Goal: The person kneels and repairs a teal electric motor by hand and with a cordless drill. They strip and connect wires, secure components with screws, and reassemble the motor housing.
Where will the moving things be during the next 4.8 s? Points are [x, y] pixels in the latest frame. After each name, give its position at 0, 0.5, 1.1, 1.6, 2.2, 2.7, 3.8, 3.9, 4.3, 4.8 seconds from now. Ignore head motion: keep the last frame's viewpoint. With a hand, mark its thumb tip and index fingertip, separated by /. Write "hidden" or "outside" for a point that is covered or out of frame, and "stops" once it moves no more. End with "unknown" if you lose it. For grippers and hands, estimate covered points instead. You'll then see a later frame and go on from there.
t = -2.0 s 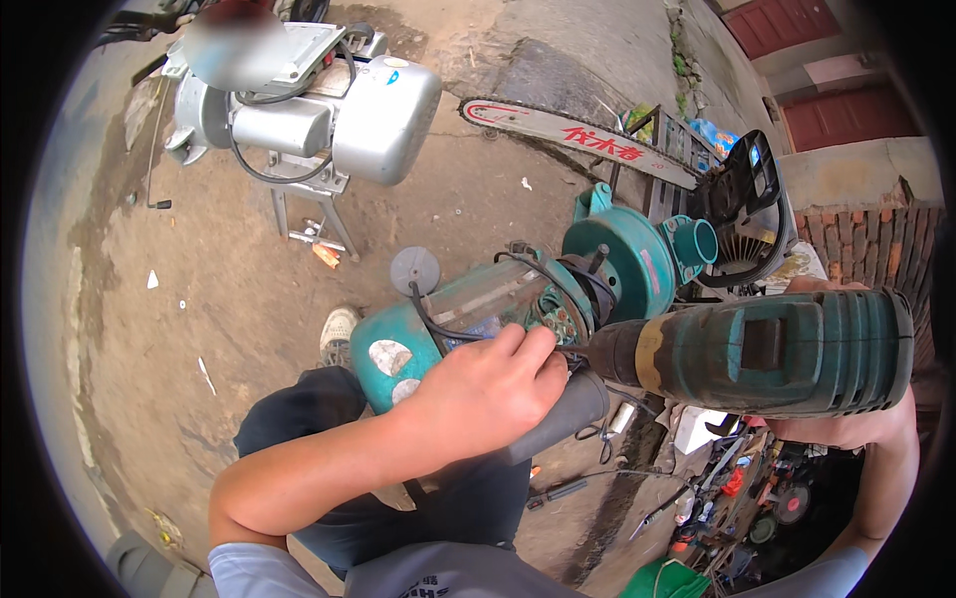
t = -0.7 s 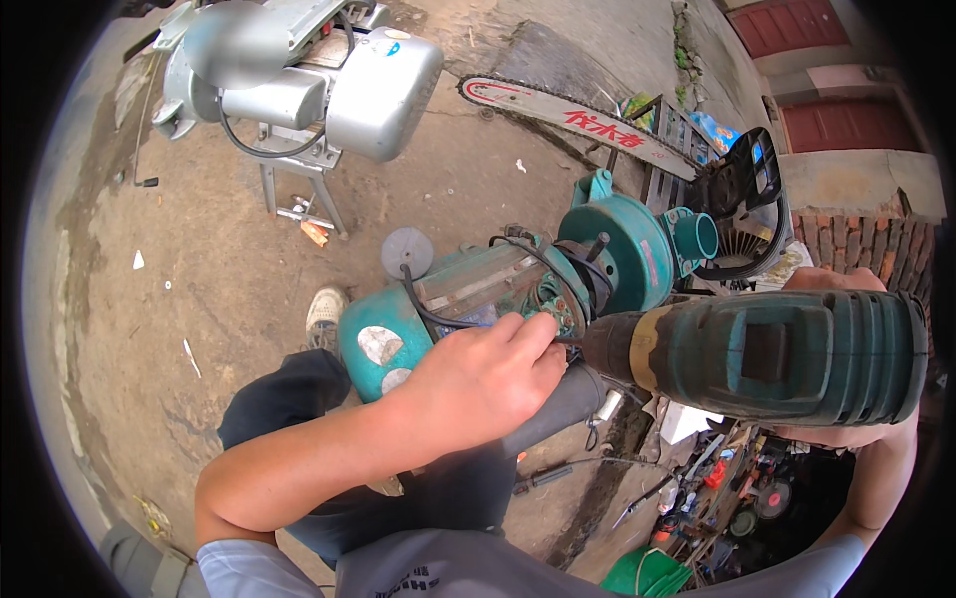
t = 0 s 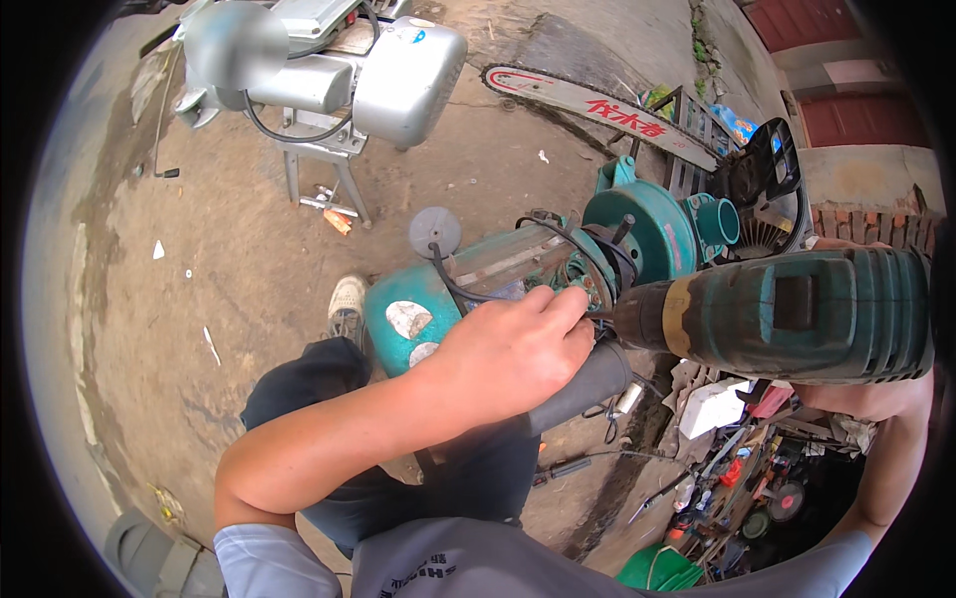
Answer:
teal cordless drill: [784, 317] [772, 279] [781, 292] [787, 273] [787, 294] [796, 295] [798, 298] [799, 300] [790, 305] [844, 298]
thin wires with fork terminals: hidden hidden hidden [552, 305] [567, 323] [568, 325] [568, 327] [567, 327] [568, 331] [563, 311]
left hand: [553, 351]/[564, 334] [549, 336]/[559, 318] [551, 316]/[550, 303] [517, 320]/[518, 291] [529, 304]/[526, 297] [531, 307]/[524, 299] [537, 310]/[526, 306] [538, 310]/[523, 308] [542, 313]/[526, 312] [540, 309]/[538, 293]
right hand: [789, 379]/[797, 307] [792, 366]/[798, 286] [783, 366]/[784, 281] [780, 331]/[774, 237] [759, 354]/[771, 249] [782, 327]/[792, 213] [785, 308]/[792, 194] [784, 305]/[790, 192] [765, 301]/[768, 188] [798, 354]/[823, 290]

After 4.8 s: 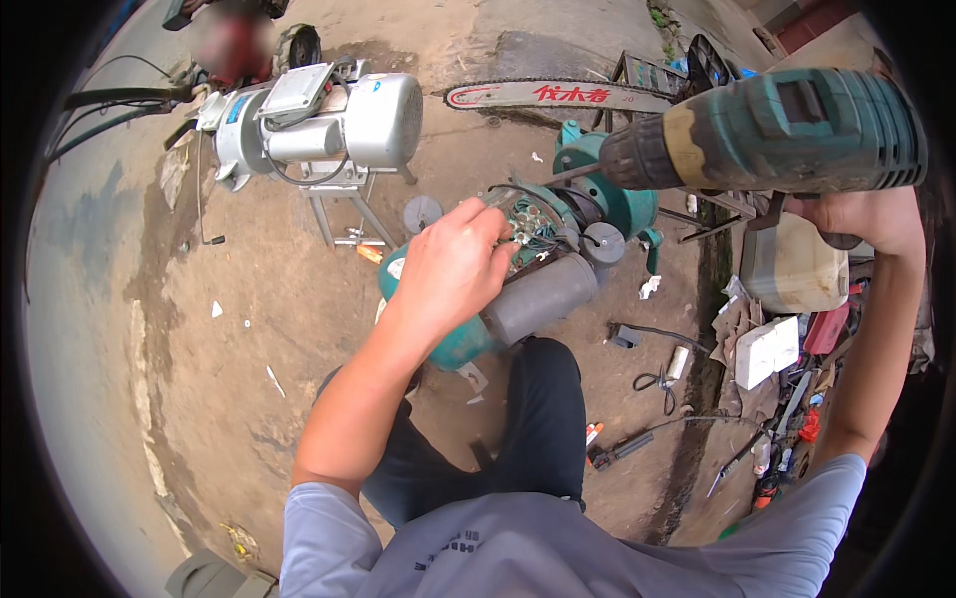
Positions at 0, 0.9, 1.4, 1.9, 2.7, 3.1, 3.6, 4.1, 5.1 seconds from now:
teal cordless drill: [777, 135] [588, 425] stops
thin wires with fork terminals: [530, 248] [526, 249] [529, 256] [531, 252] [542, 226] [544, 237] [540, 246] [538, 234] [538, 232]
left hand: [510, 251]/[504, 237] [521, 218]/[523, 209] [511, 238]/[511, 226] [521, 220]/[509, 213] [528, 229]/[527, 216] [529, 235]/[522, 230] [522, 229]/[519, 221] [522, 218]/[518, 215] [525, 222]/[529, 211]
right hand: [785, 230]/[786, 159] [570, 443]/[603, 413] [656, 318]/[655, 310] [556, 255]/[547, 241] [556, 233]/[557, 227] [555, 245]/[556, 230] [559, 254]/[559, 240] [557, 242]/[560, 235] [556, 241]/[557, 236]

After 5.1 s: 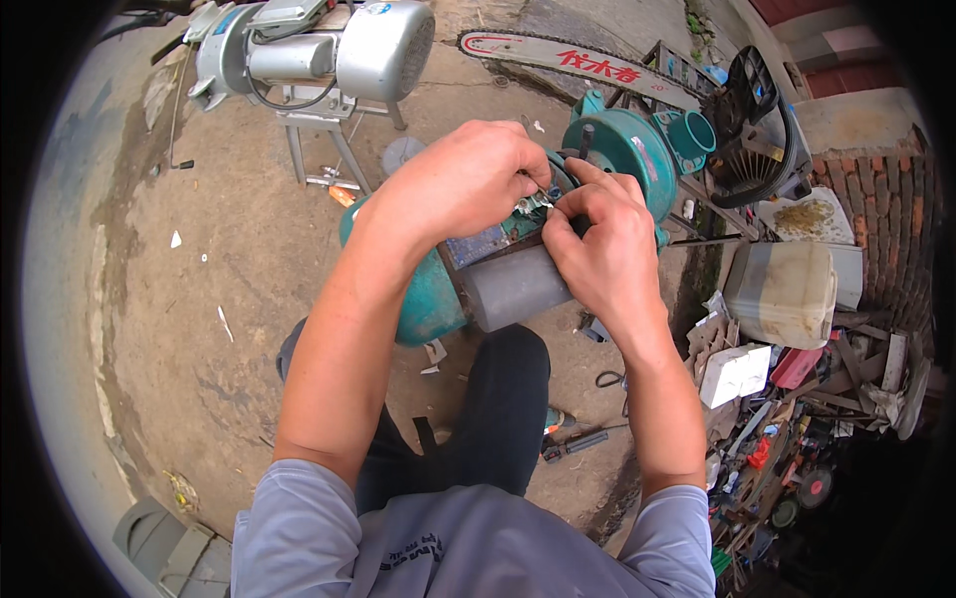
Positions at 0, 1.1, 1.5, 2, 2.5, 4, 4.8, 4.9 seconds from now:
teal cordless drill: [557, 420] [557, 420] [557, 420] [557, 420] [663, 430] [761, 175] [728, 87] [730, 88]
left hand: [529, 188]/[536, 176] [542, 220]/[513, 155] [535, 215]/[511, 166] [532, 216]/[514, 168] [540, 219]/[524, 176] [547, 218]/[534, 180] unknown
right hand: [561, 217]/[564, 212] [566, 228]/[551, 201] [693, 325]/[696, 303] [504, 429]/[531, 435] [635, 434]/[640, 431] [754, 308]/[766, 226] [776, 214]/[767, 163] [775, 214]/[766, 164]

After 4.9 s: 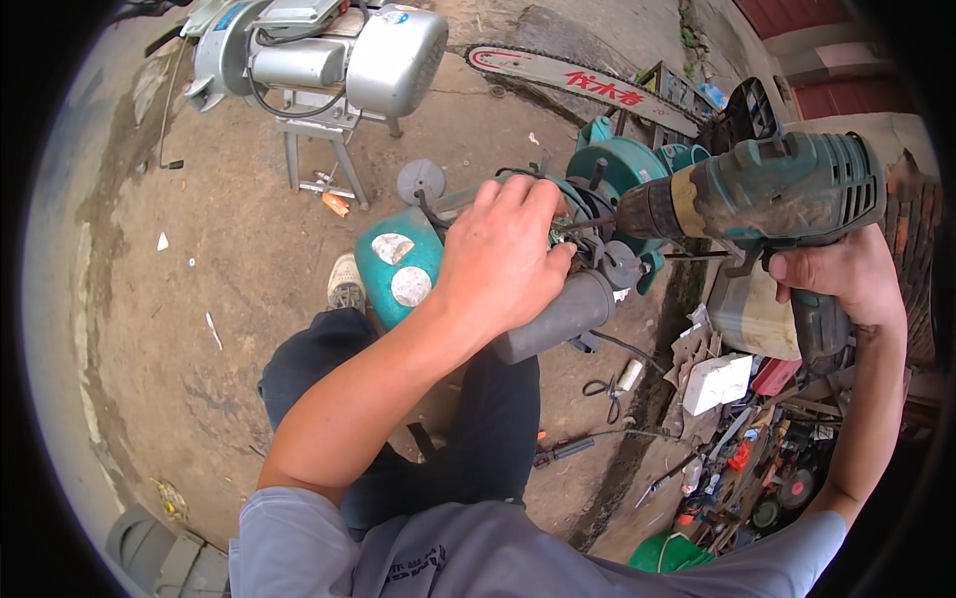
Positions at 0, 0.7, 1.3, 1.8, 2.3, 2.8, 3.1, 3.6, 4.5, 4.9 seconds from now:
teal cordless drill: [769, 190] [771, 198] [761, 172] [748, 161] [764, 190] [656, 420] [524, 422] hidden hidden hidden
grey round capacitor cover cap: [620, 265] [620, 265] [620, 265] [620, 265] [620, 265] [620, 265] [620, 265] [620, 265] [615, 271] [594, 289]
right hand: [774, 266]/[769, 216] [778, 278]/[772, 225] [774, 254]/[760, 187] [774, 244]/[744, 165] [766, 274]/[745, 182] [629, 449]/[676, 404] [510, 437]/[550, 417] [567, 320]/[615, 289] [603, 286]/[611, 241] [569, 315]/[596, 264]

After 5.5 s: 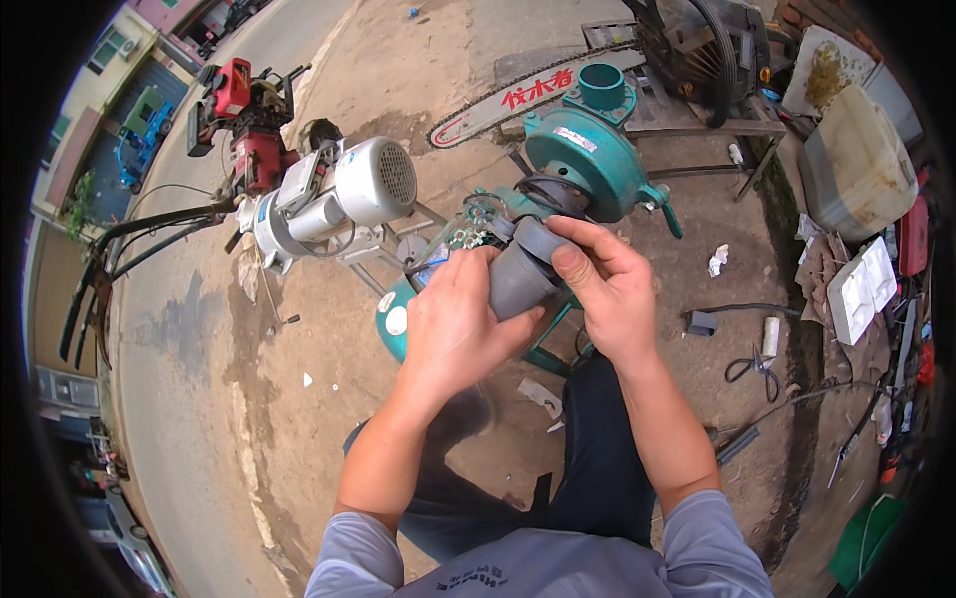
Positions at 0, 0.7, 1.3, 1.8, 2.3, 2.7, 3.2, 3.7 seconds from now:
teal cordless drill: hidden [683, 443] [683, 443] [683, 443] [683, 443] [683, 443] [683, 443] [710, 429]
grey round capacitor cover cap: [544, 244] [537, 262] [537, 257] stops
left hand: [531, 316]/[494, 258] [521, 323]/[486, 265] [519, 320]/[484, 265] [520, 316]/[483, 262] [522, 302]/[478, 254] [515, 311]/[473, 259] [510, 280]/[465, 231] [502, 247]/[463, 197]
right hand: [548, 259]/[550, 222] [541, 296]/[542, 256] [545, 291]/[529, 224] [552, 286]/[536, 243] [536, 293]/[532, 231] [599, 282]/[605, 234] [670, 455]/[675, 447] [644, 465]/[676, 456]

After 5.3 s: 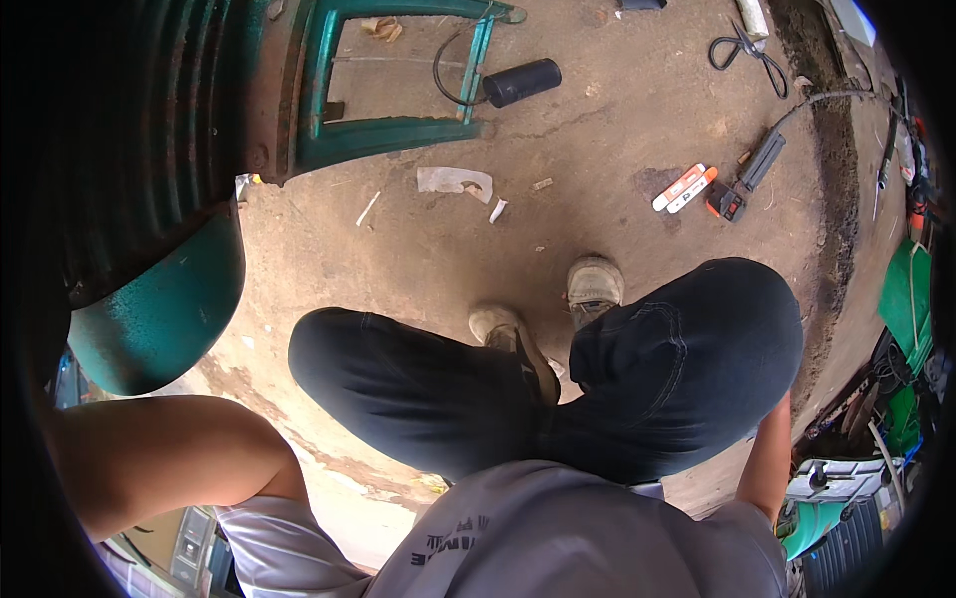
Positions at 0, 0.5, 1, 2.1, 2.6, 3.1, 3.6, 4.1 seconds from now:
teal cordless drill: hidden [776, 290] [770, 297] [760, 285] [750, 301] [762, 308] stops
black cylindrical capacitor with lead: [521, 82] [521, 82] [521, 82] [573, 134] [704, 157] [686, 150] [757, 61] [757, 61]
orange and white flat packets: [684, 188] [684, 188] [684, 188] [684, 188] [684, 188] [684, 188] [691, 191] [691, 244]
right hand: [737, 345]/[739, 334] [759, 315]/[756, 304] [751, 312]/[747, 295] [737, 328]/[740, 316] [727, 341]/[729, 334] [723, 346]/[727, 339] stops

